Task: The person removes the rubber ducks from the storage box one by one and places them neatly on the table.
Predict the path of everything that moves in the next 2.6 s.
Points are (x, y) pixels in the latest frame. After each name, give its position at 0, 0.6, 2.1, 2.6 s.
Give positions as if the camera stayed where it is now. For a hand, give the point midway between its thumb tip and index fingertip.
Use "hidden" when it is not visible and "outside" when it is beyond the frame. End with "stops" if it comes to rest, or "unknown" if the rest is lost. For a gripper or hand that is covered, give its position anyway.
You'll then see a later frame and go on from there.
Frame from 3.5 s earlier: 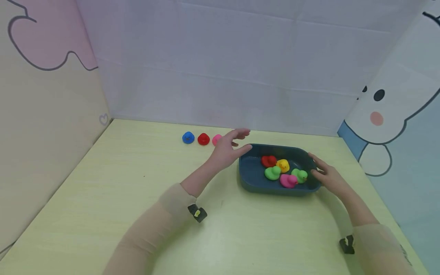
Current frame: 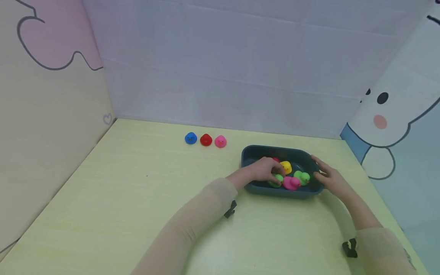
green rubber duck: (277, 180) (277, 181) (268, 170) (257, 160)
left hand: (282, 182) (282, 182) (270, 169) (258, 159)

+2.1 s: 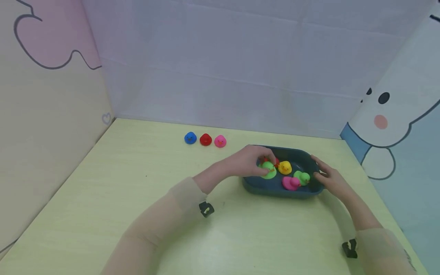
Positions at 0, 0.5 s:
green rubber duck: (268, 170) (257, 160)
left hand: (270, 169) (258, 160)

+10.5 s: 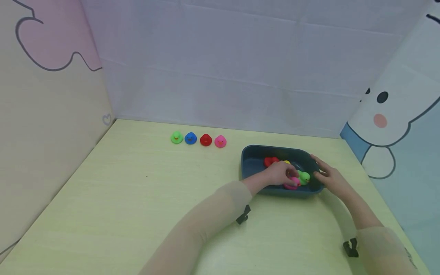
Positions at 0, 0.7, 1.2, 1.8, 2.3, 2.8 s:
pink rubber duck: (293, 183) (293, 183) (293, 179) (290, 174) (285, 166) (275, 159)
left hand: (297, 181) (296, 181) (297, 176) (294, 170) (288, 162) (278, 156)

